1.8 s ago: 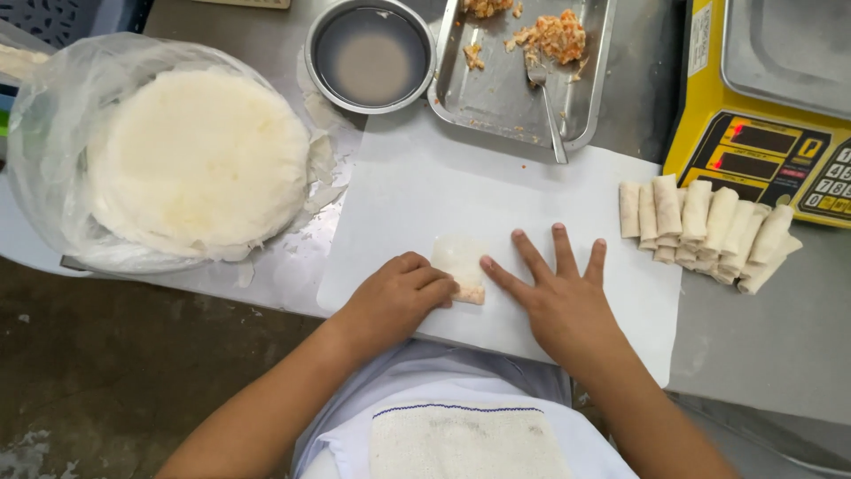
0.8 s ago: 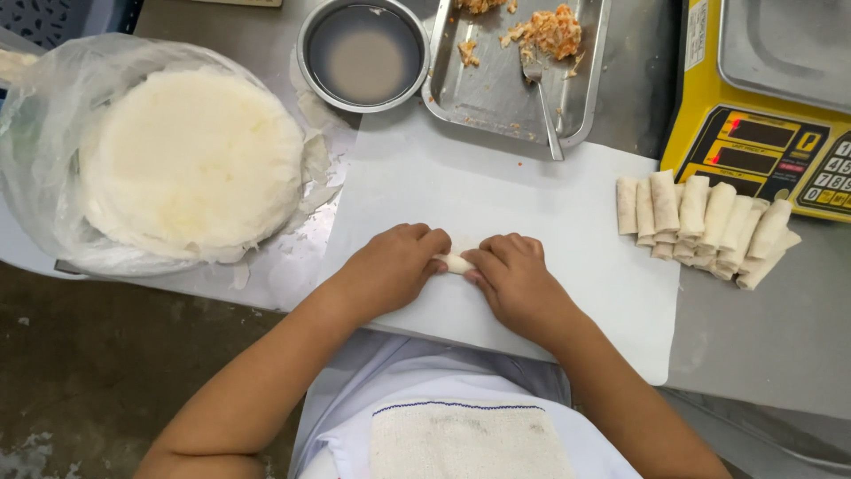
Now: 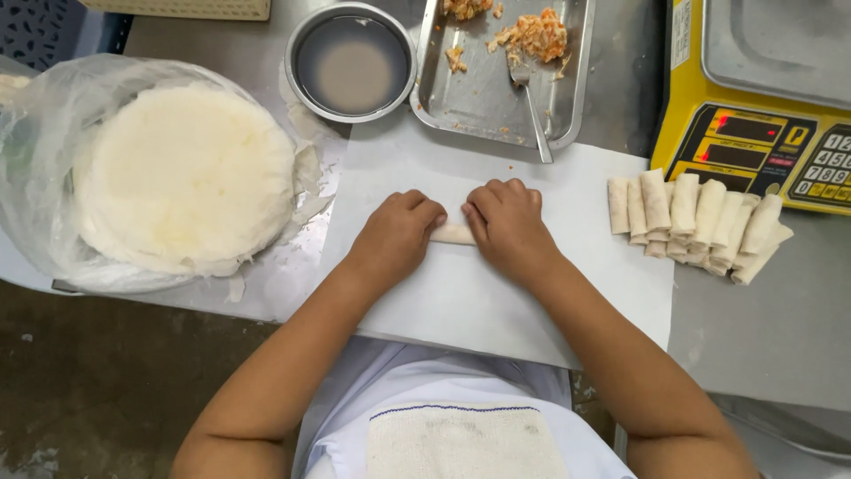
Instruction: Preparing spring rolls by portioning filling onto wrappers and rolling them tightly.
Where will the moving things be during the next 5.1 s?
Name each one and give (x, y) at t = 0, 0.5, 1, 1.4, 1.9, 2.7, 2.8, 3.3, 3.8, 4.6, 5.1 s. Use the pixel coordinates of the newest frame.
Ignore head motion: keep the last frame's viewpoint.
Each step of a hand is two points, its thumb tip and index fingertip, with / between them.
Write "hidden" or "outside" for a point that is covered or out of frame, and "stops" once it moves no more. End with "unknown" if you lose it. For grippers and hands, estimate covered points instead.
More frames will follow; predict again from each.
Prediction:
small pale spring roll: (453, 234) (498, 289) (765, 227) (755, 226) stops
thin yellowish spring roll wrapper: (186, 176) (186, 176) (186, 176) (182, 171) (79, 154) (476, 216) (464, 244) (465, 252) (461, 252) (463, 255) (463, 245)
metal fork: (532, 110) (532, 110) (532, 110) (532, 110) (532, 110) (532, 110) (532, 110) (524, 81) (520, 59) (494, 121) (510, 275)
portion of orange filling: hidden hidden hidden hidden hidden hidden hidden hidden (489, 44) (443, 114) (462, 279)
left hand: (441, 218)/(439, 217) (444, 289)/(464, 261) (236, 222)/(243, 208) (239, 190)/(238, 196) (22, 177)/(31, 134) (429, 266)/(440, 256) (420, 302)/(434, 291) (451, 324)/(463, 309) (441, 324)/(458, 305) (440, 323)/(450, 309) (440, 306)/(432, 301)
right hand: (467, 208)/(473, 215) (511, 301)/(501, 283) (751, 248)/(781, 240) (518, 286)/(515, 273) (525, 287)/(518, 274) (543, 248)/(511, 239) (534, 273)/(500, 268) (550, 119)/(532, 91) (536, 96)/(518, 70) (537, 113)/(488, 109) (559, 300)/(534, 286)

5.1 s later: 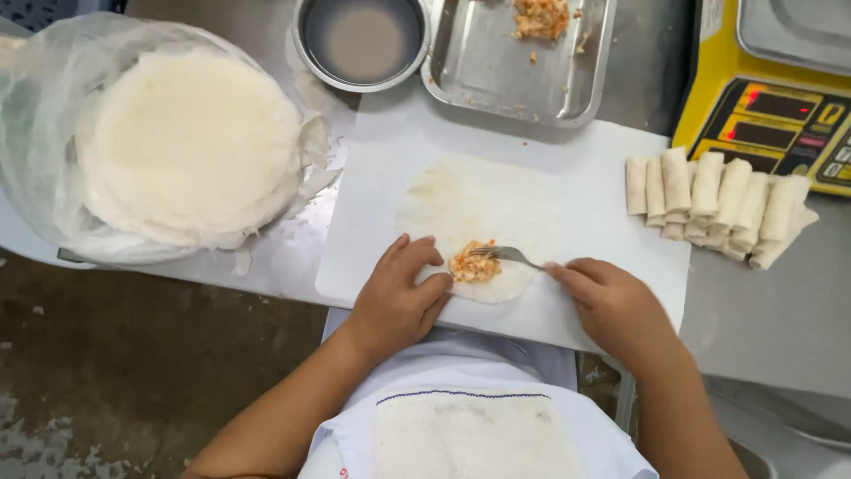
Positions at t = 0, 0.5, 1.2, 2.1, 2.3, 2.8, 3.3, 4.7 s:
metal fork: (524, 259) (520, 267) (511, 246) (555, 96) (558, 93) stops
portion of orange filling: (473, 263) (477, 265) (475, 262) (474, 267) (483, 271) (472, 272) (474, 274) (476, 246)
left hand: (451, 290)/(443, 285) (469, 293)/(457, 278) (457, 302)/(459, 292) (433, 228)/(447, 218) (458, 278)/(473, 275) (451, 313)/(454, 303) (456, 306)/(452, 299) (441, 241)/(440, 234)
right hand: (573, 286)/(548, 271) (566, 272)/(547, 274) (558, 264)/(532, 249) (601, 133)/(587, 115) (591, 117)/(573, 105) (522, 256)/(496, 269) (517, 263)/(498, 272) (518, 232)/(507, 220)

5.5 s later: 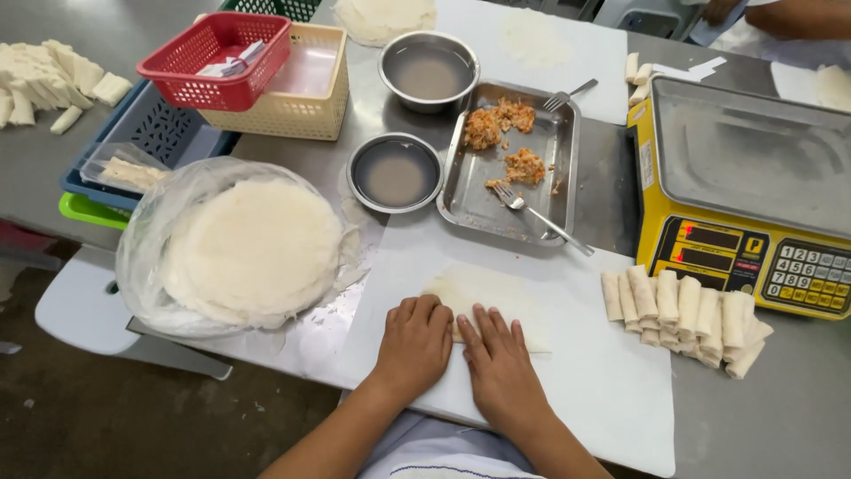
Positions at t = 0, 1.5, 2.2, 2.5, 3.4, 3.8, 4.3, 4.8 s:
thin yellowish spring roll wrapper: (476, 313) (480, 318) (480, 318) (480, 318) (478, 317) (488, 317) (496, 315) (481, 313)
left hand: (449, 323)/(445, 324) (438, 265)/(446, 273) (363, 21)/(369, 96) (336, 27)/(358, 47) (437, 330)/(443, 317) (461, 332)/(466, 324) (469, 343)/(477, 328) (475, 345)/(475, 324)
right hand: (469, 355)/(460, 319) (602, 300)/(597, 306) (549, 367)/(545, 358) (549, 369)/(544, 362) (458, 359)/(456, 323) (498, 354)/(498, 322) (517, 350)/(505, 332) (488, 347)/(480, 335)

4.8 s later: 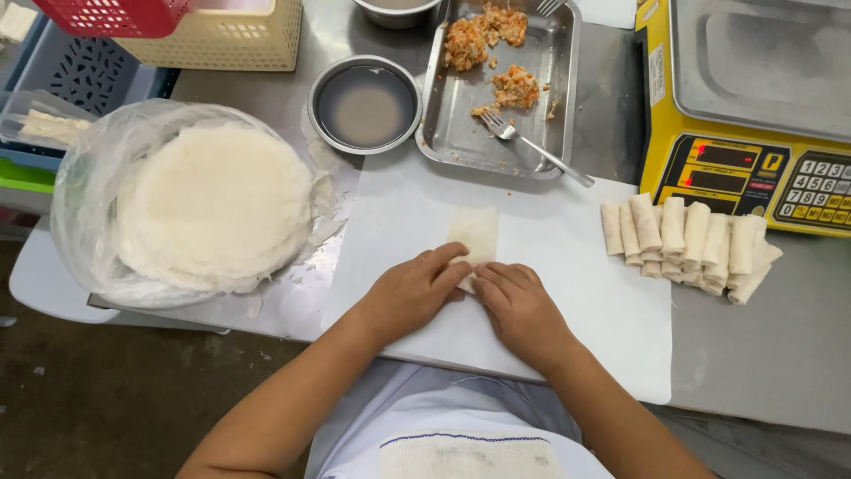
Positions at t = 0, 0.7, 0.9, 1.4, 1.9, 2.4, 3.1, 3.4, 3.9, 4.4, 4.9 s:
thin yellowish spring roll wrapper: (472, 257) (473, 245) (477, 303) (469, 295) (473, 282) (467, 303) (475, 307) (475, 315) (471, 303) (472, 298) (475, 293)
left hand: (466, 292)/(465, 270) (466, 265)/(467, 255) (465, 304)/(468, 296) (454, 318)/(466, 306) (454, 309)/(467, 296) (461, 325)/(463, 314) (465, 332)/(467, 318) (457, 329)/(466, 320) (461, 329)/(467, 314) (462, 306)/(463, 303) (453, 305)/(462, 298)
right hand: (480, 293)/(472, 281) (482, 251)/(480, 237) (445, 258)/(442, 224) (419, 150)/(403, 141) (460, 151)/(398, 119) (518, 283)/(455, 266) (557, 293)/(493, 264) (484, 281)/(434, 254) (469, 342)/(471, 319) (475, 317)/(473, 311) (476, 312)/(480, 299)

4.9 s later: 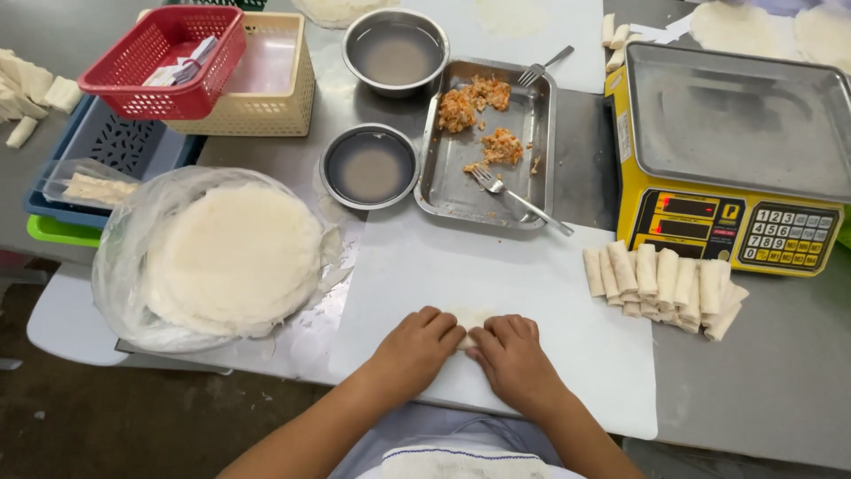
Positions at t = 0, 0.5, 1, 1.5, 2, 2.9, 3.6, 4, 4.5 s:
thin yellowish spring roll wrapper: (468, 333) (468, 326) (469, 321) (470, 346) (632, 313) (740, 321) stops
left hand: (449, 344)/(457, 337) (450, 321)/(449, 322) (461, 322)/(461, 314) (467, 356)/(472, 329) (488, 337)/(498, 328) (273, 258)/(273, 259) (282, 236)/(282, 237) (207, 244)/(203, 241) (301, 262)/(280, 257)
right hand: (471, 349)/(475, 337) (484, 332)/(476, 325) (478, 321)/(475, 317) (477, 354)/(476, 335) (647, 336)/(653, 308) (746, 324)/(757, 310) (488, 359)/(477, 342) (487, 360)/(478, 343) (447, 353)/(437, 340)

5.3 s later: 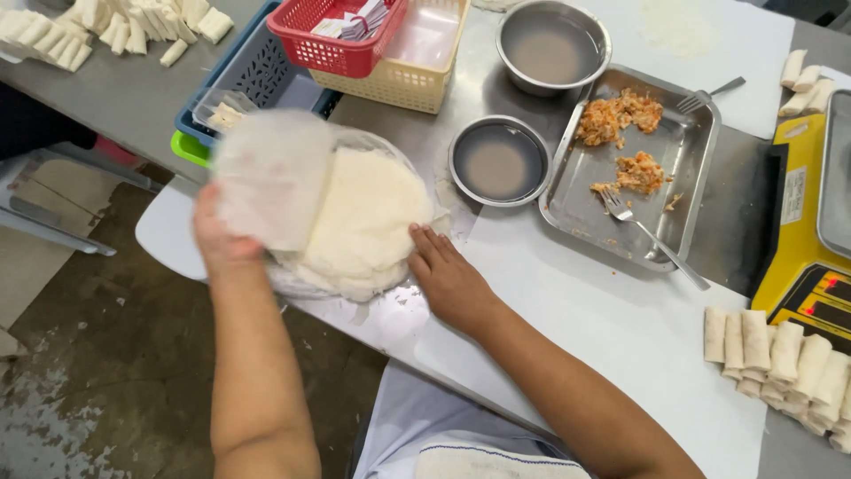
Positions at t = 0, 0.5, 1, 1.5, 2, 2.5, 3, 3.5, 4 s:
thin round white wrapper: (273, 180) (381, 239) (607, 327) (578, 342) stops
metal fork: (654, 239) (654, 239) (654, 239) (654, 239) (648, 228) (659, 215) (642, 210) (639, 227) (601, 365)
portion of orange filling: hidden hidden hidden hidden hidden (605, 189) (587, 215) (589, 220) (554, 360)
left hand: (262, 187)/(278, 189) (287, 222)/(337, 183) (576, 313)/(581, 293) (507, 374)/(527, 370) (541, 392)/(545, 394) (543, 392)/(546, 391) (543, 391)/(546, 392) (543, 391)/(550, 390) (534, 383)/(534, 381)
right hand: (421, 272)/(414, 263) (462, 263)/(451, 200) (598, 336)/(590, 294) (606, 409)/(592, 388) (686, 267)/(664, 246) (696, 250)/(667, 219) (687, 237)/(667, 216) (701, 254)/(665, 230) (658, 389)/(646, 374)

